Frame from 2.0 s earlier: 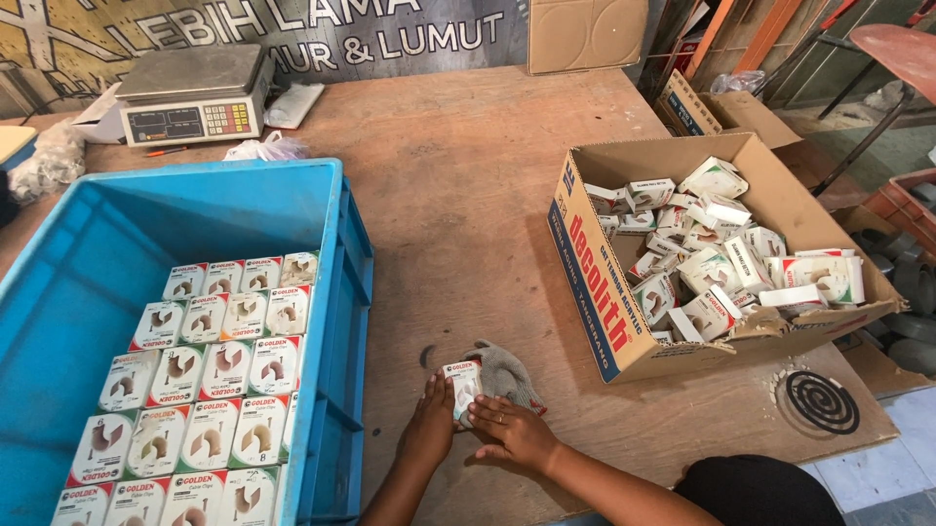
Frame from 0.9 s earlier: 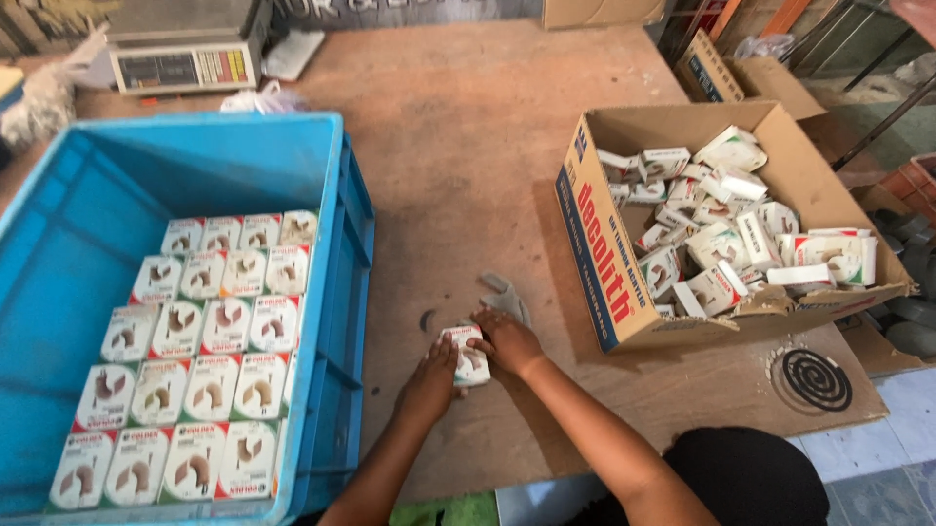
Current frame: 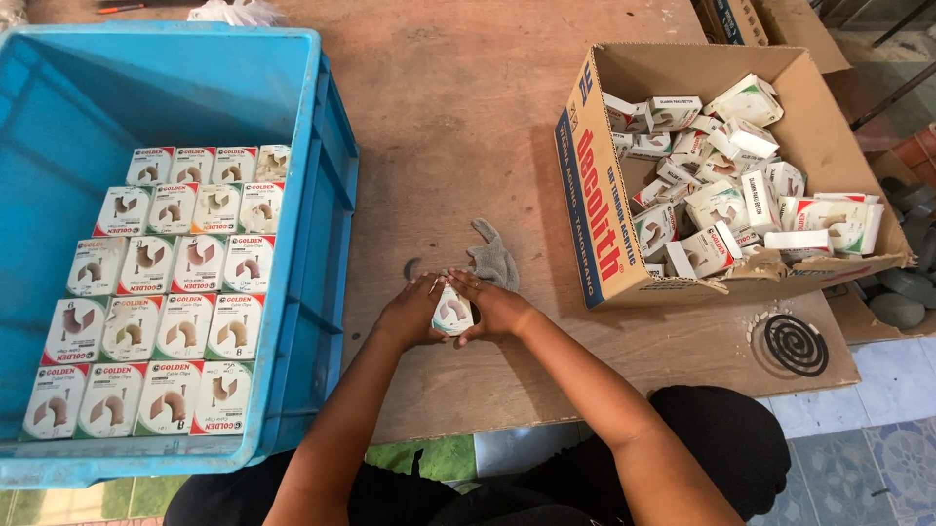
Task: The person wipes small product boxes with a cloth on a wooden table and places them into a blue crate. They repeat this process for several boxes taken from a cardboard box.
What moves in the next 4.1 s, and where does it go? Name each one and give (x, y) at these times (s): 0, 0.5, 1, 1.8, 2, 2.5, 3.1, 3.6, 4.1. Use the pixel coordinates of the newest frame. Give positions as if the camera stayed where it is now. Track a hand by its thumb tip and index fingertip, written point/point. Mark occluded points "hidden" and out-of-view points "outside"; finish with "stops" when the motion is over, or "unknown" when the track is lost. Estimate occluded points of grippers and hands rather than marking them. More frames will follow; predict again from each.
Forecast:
small white cable clip box: (452, 311) (454, 313) (464, 323) (461, 305) (436, 283) (356, 188) (234, 60) (254, 106) (298, 153)
left hand: (444, 342)/(442, 281) (447, 344)/(447, 284) (452, 362)/(451, 295) (454, 351)/(440, 269) (425, 331)/(418, 250) (339, 242)/(339, 149) (235, 120)/(216, 28) (250, 143)/(239, 75) (276, 158)/(276, 116)
right hand: (459, 350)/(447, 279) (463, 350)/(449, 280) (476, 359)/(462, 293) (477, 351)/(458, 268) (453, 331)/(434, 247) (371, 239)/(354, 146) (249, 102)/(212, 9) (294, 143)/(249, 68) (312, 158)/(310, 134)

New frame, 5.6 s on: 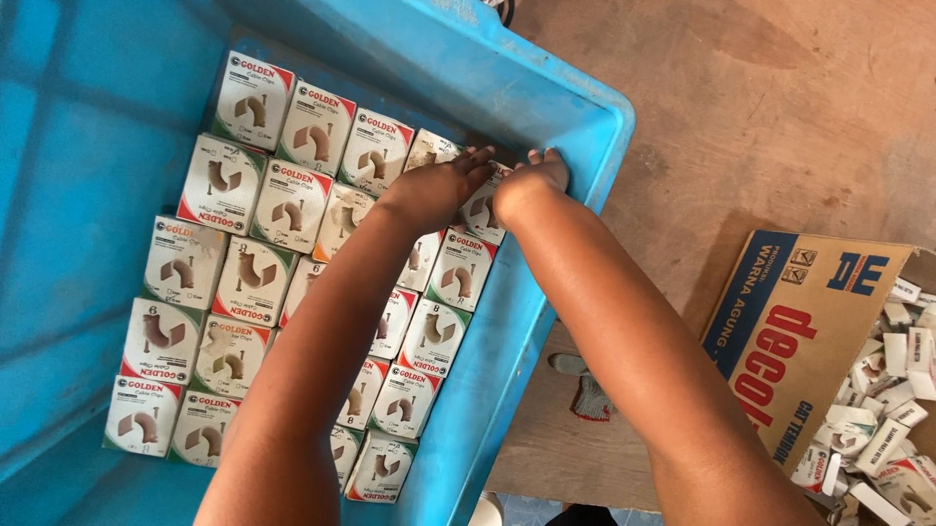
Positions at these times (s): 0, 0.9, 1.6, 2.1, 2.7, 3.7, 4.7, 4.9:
left hand: (457, 230)/(490, 170) (472, 239)/(486, 168) (465, 299)/(463, 213) (529, 505)/(532, 453) (569, 498)/(587, 458) (818, 525)/outside (879, 493)/outside (888, 507)/outside
right hand: (526, 213)/(506, 175) (498, 216)/(493, 167) (456, 285)/(476, 236) (526, 509)/(525, 454) (560, 483)/(570, 446) outside (873, 483)/(921, 451) (882, 502)/(924, 456)

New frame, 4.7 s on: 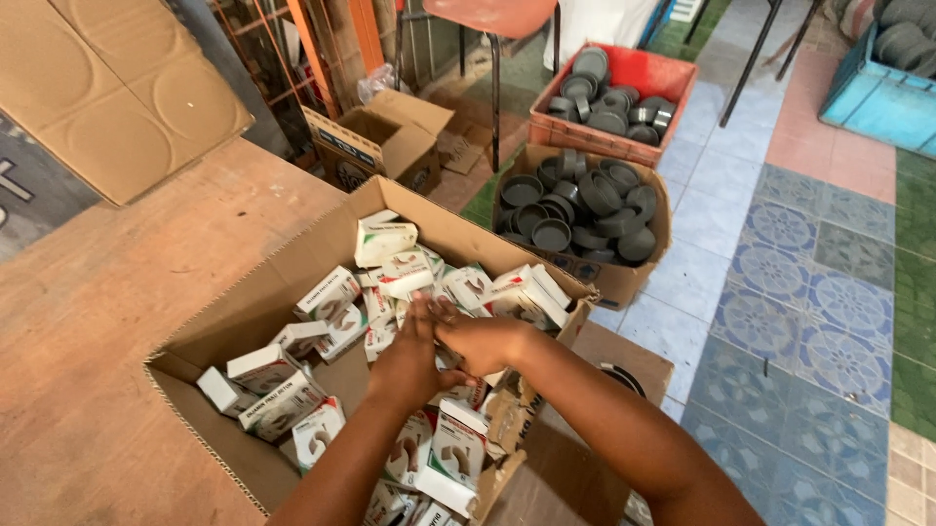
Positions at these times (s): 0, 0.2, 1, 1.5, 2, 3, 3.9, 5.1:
small white cable clip box: hidden hidden (449, 361) (428, 354) (429, 356) outside outside outside
left hand: (466, 380)/(422, 300) (468, 384)/(423, 301) (468, 391)/(416, 329) (439, 408)/(398, 337) (435, 405)/(414, 336) outside/(284, 521) outside outside
right hand: (466, 375)/(432, 322) (473, 382)/(436, 322) (467, 389)/(428, 348) (447, 407)/(420, 323) (445, 403)/(424, 327) outside/(296, 510) outside outside

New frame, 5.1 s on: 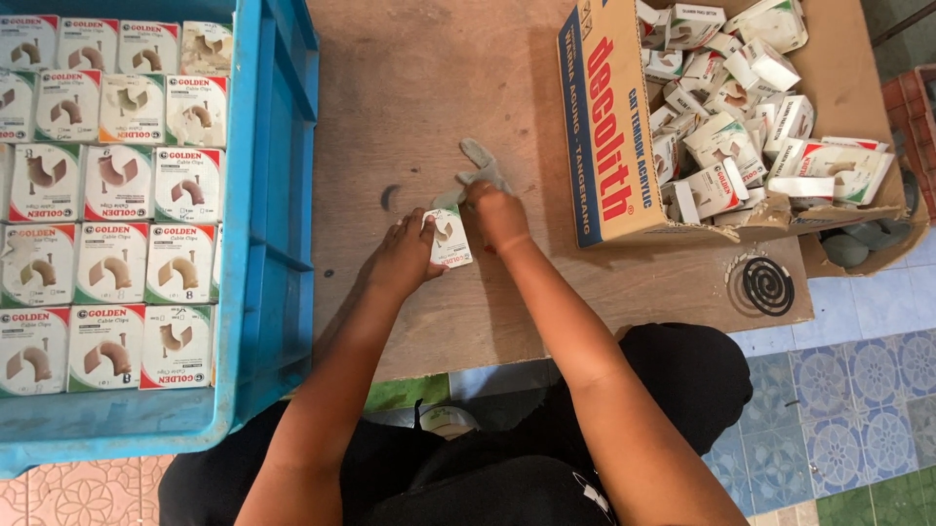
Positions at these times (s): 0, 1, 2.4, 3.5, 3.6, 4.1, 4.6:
grey knit glove used as a cloth: (484, 172) (486, 200) stops
small white cable clip box: (448, 237) (445, 232) (443, 234) (445, 238) (446, 237) (440, 235) (427, 243)
left hand: (441, 268)/(429, 221) (445, 266)/(430, 217) (445, 270)/(421, 210) (443, 280)/(426, 210) (439, 280)/(425, 212) (439, 277)/(424, 210) (423, 261)/(410, 191)
right hand: (482, 201)/(474, 192) (467, 267)/(446, 234) (442, 301)/(449, 248) (468, 297)/(454, 257) (450, 305)/(435, 260) (448, 302)/(429, 263) (415, 261)/(417, 220)

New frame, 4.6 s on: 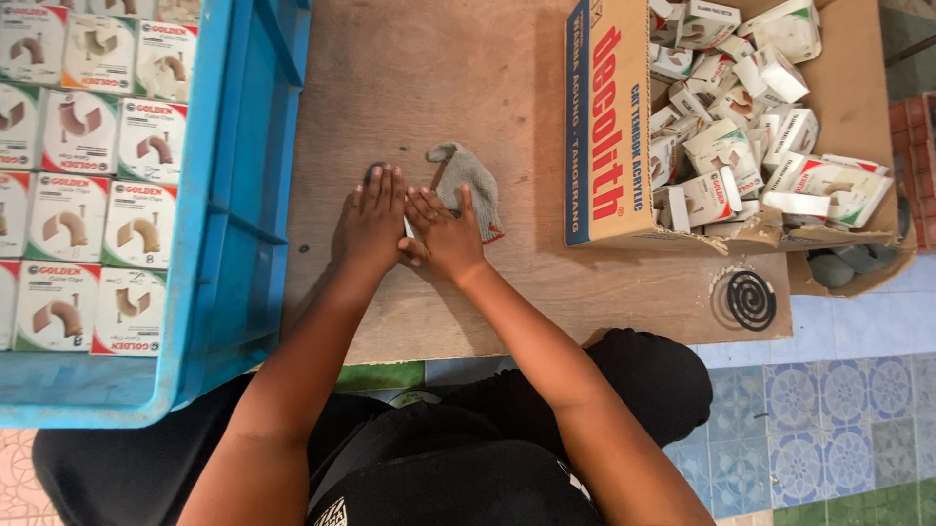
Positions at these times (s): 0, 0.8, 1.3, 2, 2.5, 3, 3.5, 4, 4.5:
left hand: (404, 245)/(396, 171) (414, 262)/(409, 177) (418, 262)/(410, 183) (416, 256)/(410, 184) (419, 258)/(411, 186) (417, 256)/(410, 186) (415, 267)/(412, 186) (420, 261)/(412, 178) (411, 261)/(415, 169)
right hand: (395, 244)/(401, 202) (407, 237)/(416, 195) (410, 240)/(422, 193) (411, 245)/(424, 197) (409, 249)/(425, 199) (412, 267)/(424, 216) (425, 292)/(409, 249) (419, 286)/(413, 244) (404, 263)/(408, 220)

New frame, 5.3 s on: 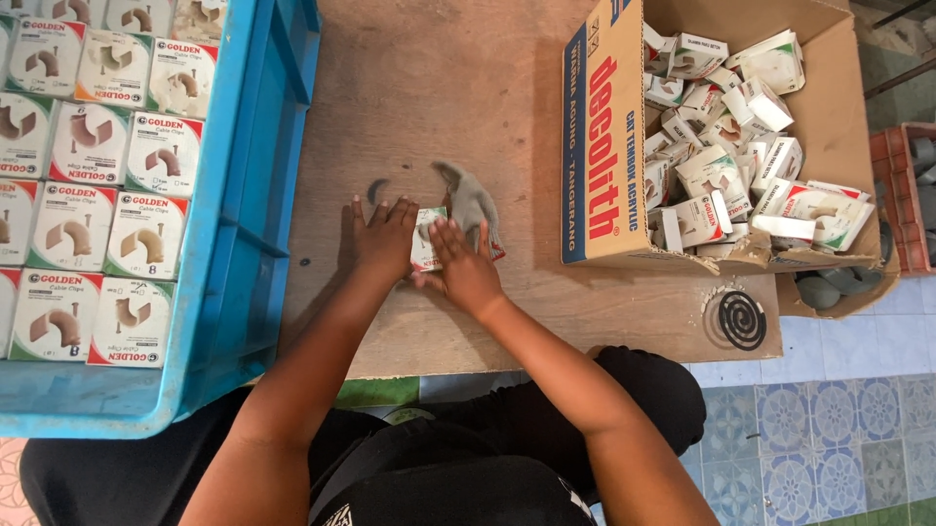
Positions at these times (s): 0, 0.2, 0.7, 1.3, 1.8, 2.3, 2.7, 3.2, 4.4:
left hand: (417, 277)/(413, 205) (419, 276)/(413, 204) (416, 273)/(415, 201) (415, 279)/(417, 200) (416, 265)/(412, 198) (419, 264)/(414, 198) (420, 264)/(417, 202) (424, 281)/(428, 211) (421, 285)/(427, 247)
right hand: (412, 280)/(429, 229) (417, 285)/(431, 231) (419, 312)/(433, 256) (413, 310)/(413, 257) (400, 267)/(409, 224) (410, 295)/(420, 240) (417, 224)/(434, 189) (436, 280)/(435, 210) (439, 279)/(433, 255)

